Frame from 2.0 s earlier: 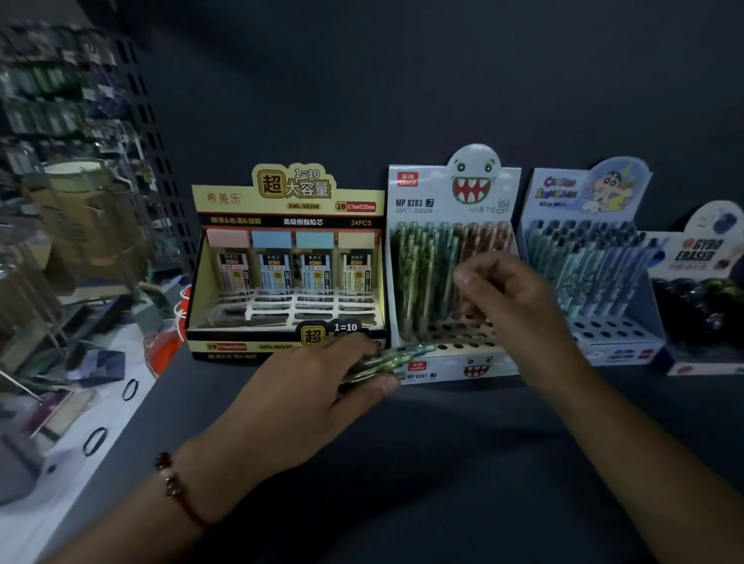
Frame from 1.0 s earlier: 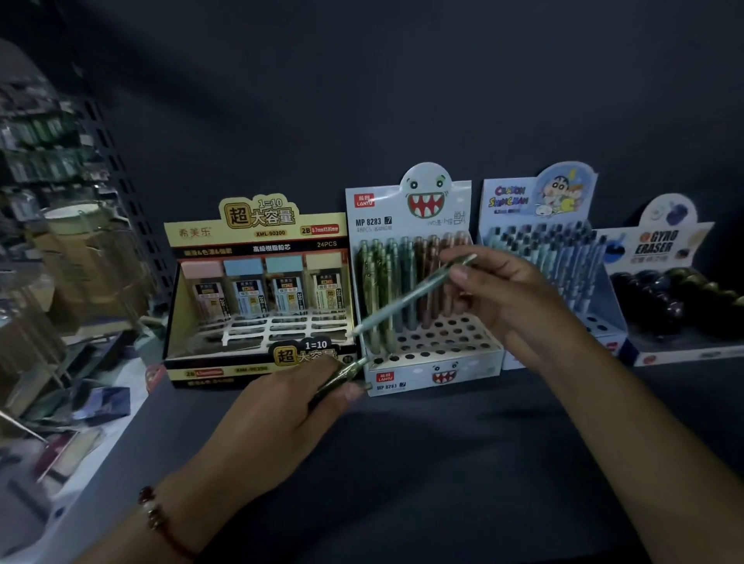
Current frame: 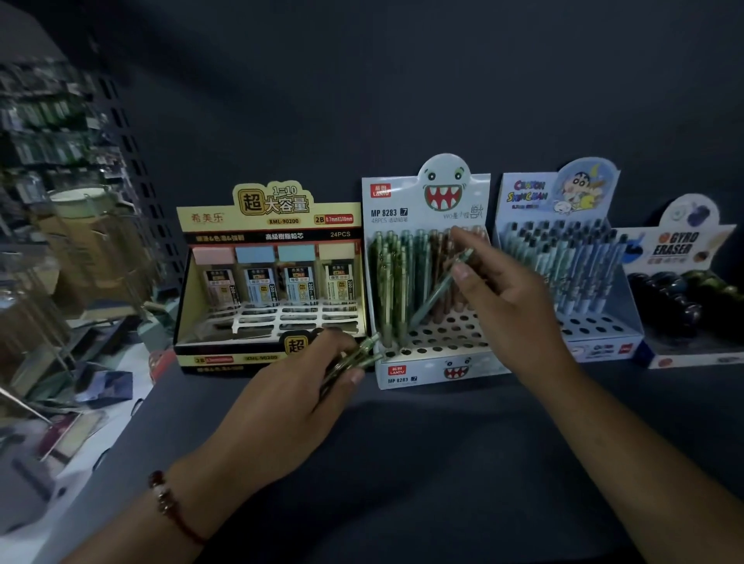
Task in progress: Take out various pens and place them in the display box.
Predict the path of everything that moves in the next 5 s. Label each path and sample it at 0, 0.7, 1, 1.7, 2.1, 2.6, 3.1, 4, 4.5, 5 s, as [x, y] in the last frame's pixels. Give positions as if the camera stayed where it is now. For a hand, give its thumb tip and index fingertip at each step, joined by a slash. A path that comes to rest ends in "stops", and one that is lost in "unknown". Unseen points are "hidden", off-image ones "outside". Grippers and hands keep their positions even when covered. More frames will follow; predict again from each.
teal pen: [439, 291] [422, 295] [417, 295] hidden hidden hidden hidden hidden hidden hidden
green pen: [346, 363] [352, 366] [353, 367] [342, 347] [360, 345] [448, 285] [411, 310] [392, 311] [387, 304] [387, 304]
green pen: [349, 369] [355, 372] [356, 373] [345, 353] [351, 352] [380, 389] [379, 391] [375, 389] [363, 358] [418, 320]
left hand: [363, 377]/[363, 354] [369, 382]/[374, 359] [370, 382]/[374, 360] [357, 360]/[363, 336] [367, 366]/[385, 335] [374, 392]/[396, 366] [378, 393]/[397, 371] [376, 389]/[395, 367] [361, 363]/[374, 331] [366, 369]/[377, 345]
right hand: [456, 264]/[454, 223] [423, 271]/[429, 254] [415, 274]/[417, 258] [367, 366]/[356, 342] [387, 336]/[379, 329] [480, 251]/[464, 237] [426, 287]/[416, 264] [395, 286]/[390, 272] [388, 368]/[376, 341] [459, 283]/[443, 269]

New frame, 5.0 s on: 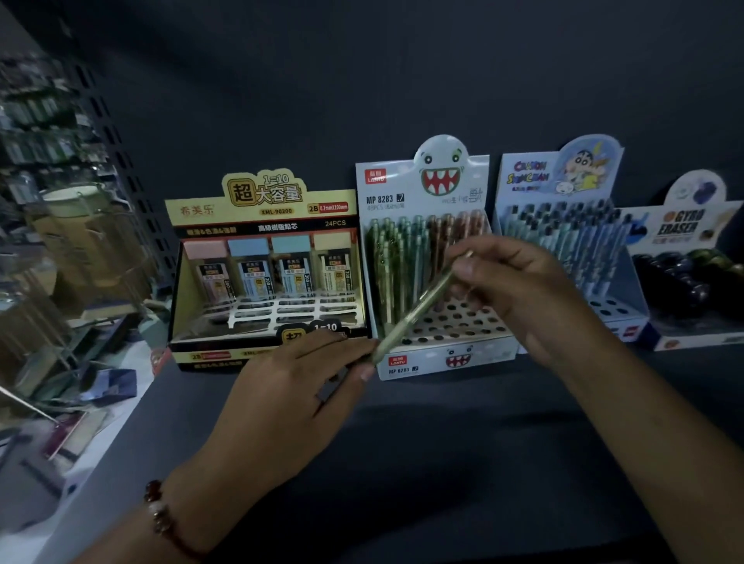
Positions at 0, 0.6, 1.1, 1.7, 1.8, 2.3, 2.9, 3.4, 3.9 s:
green pen: [418, 310] [446, 286] [419, 297] [404, 302] [405, 302] hidden hidden hidden hidden
left hand: [366, 362]/[377, 337] [399, 419]/[408, 364] [400, 413]/[409, 364] [393, 409]/[406, 366] [391, 413]/[406, 368] outside unknown
right hand: [460, 271]/[444, 256] [469, 241]/[468, 222] [428, 272]/[424, 248] [403, 285]/[404, 272] [406, 287]/[406, 272] outside/[627, 516] unknown

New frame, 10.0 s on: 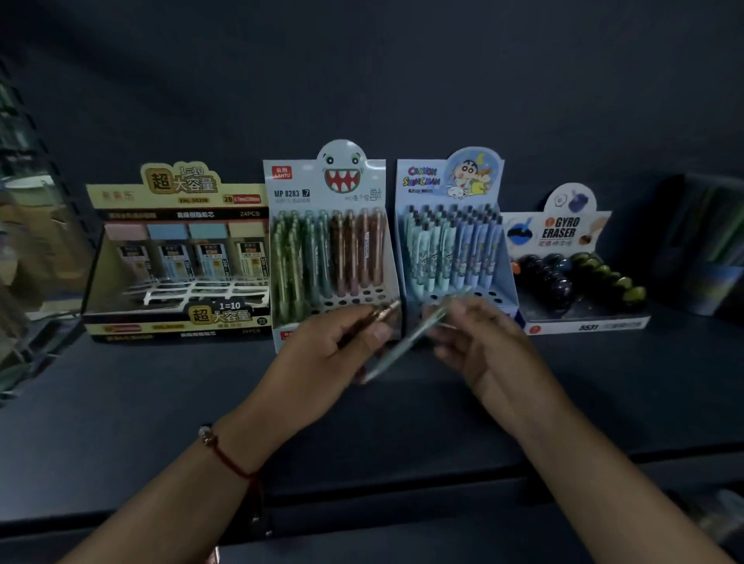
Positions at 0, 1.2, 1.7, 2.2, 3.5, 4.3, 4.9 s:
teal pen: [405, 345] [329, 260] [329, 267] [315, 274] hidden hidden hidden
brown pen: [370, 323] [339, 367] [337, 364] [345, 382] [350, 259] [342, 268] hidden
left hand: [385, 327]/[398, 331] [341, 371]/[355, 343] [340, 368]/[354, 333] [354, 384]/[371, 352] [376, 409]/[376, 367] [370, 420]/[381, 380] unknown
right hand: [449, 307]/[440, 305] [324, 237]/[336, 230] [325, 252]/[339, 252] [364, 379]/[355, 357] [350, 218]/[351, 207] [391, 325]/[381, 275] unknown

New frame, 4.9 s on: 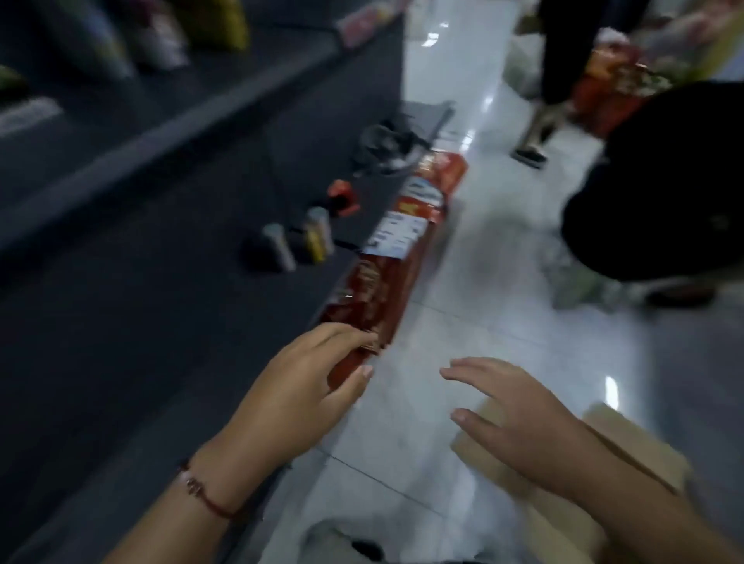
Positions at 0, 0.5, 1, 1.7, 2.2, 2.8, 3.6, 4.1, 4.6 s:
teal pen: hidden hidden [721, 483] [603, 520] [605, 516] [724, 470] outside outside [331, 229]
pink pen: hidden hidden [692, 453] [579, 469] [583, 481] [704, 455] outside [639, 276] [189, 247]
pink pen: hidden hidden [681, 453] [570, 473] [613, 473] [699, 472] outside [650, 285] [189, 256]
left hand: [371, 368]/[379, 338] [739, 501]/outside [674, 471]/[672, 474] [577, 491]/[575, 479] [575, 492]/[575, 481] [694, 464]/[702, 473] outside [668, 302]/[685, 298] [190, 259]/[196, 244]
right hand: [451, 413]/[433, 374] outside [719, 540]/[717, 535] [601, 512]/[601, 526] [600, 516]/[598, 518] [695, 458]/[688, 461] outside outside/[723, 281] [303, 201]/[280, 207]

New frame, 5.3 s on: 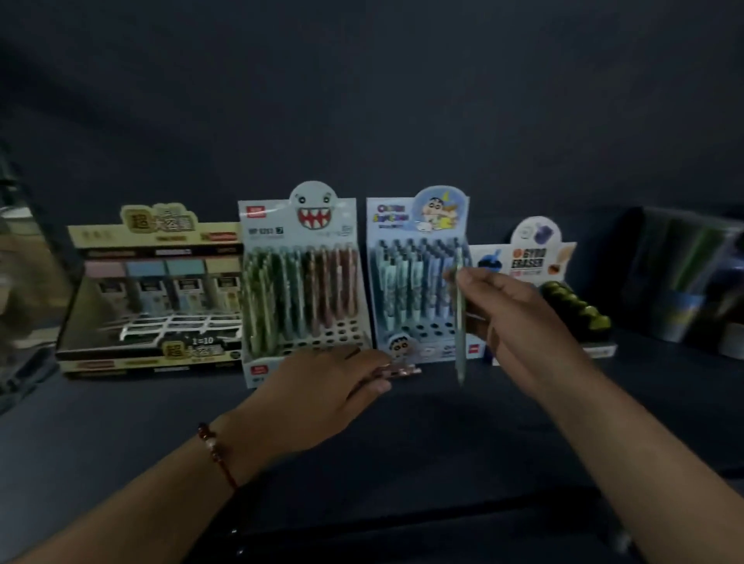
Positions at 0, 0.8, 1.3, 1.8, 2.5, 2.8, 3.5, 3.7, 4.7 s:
teal pen: [460, 316] [300, 291] [287, 307] [296, 301] stops
pink pen: [389, 371] [297, 385] [296, 387] [318, 372] [407, 309] [360, 290] [336, 287] [335, 289] [327, 292]
pink pen: [386, 374] [296, 390] [296, 391] [314, 380] [326, 384] [328, 386] [325, 388] [323, 387] [334, 381]
left hand: [388, 380]/[398, 353] [302, 390]/[310, 370] [302, 389]/[304, 384] [331, 386]/[330, 386] [319, 386]/[323, 405] [321, 388]/[330, 395] [316, 387]/[325, 391] [312, 384]/[322, 391] [327, 401]/[336, 381]
right hand: [458, 275]/[442, 276] [301, 268]/[304, 248] [276, 295]/[283, 268] [347, 371]/[341, 354] [444, 297]/[439, 294] [377, 266]/[376, 256] [327, 270]/[339, 265] [327, 268]/[342, 264] [354, 378]/[346, 362]

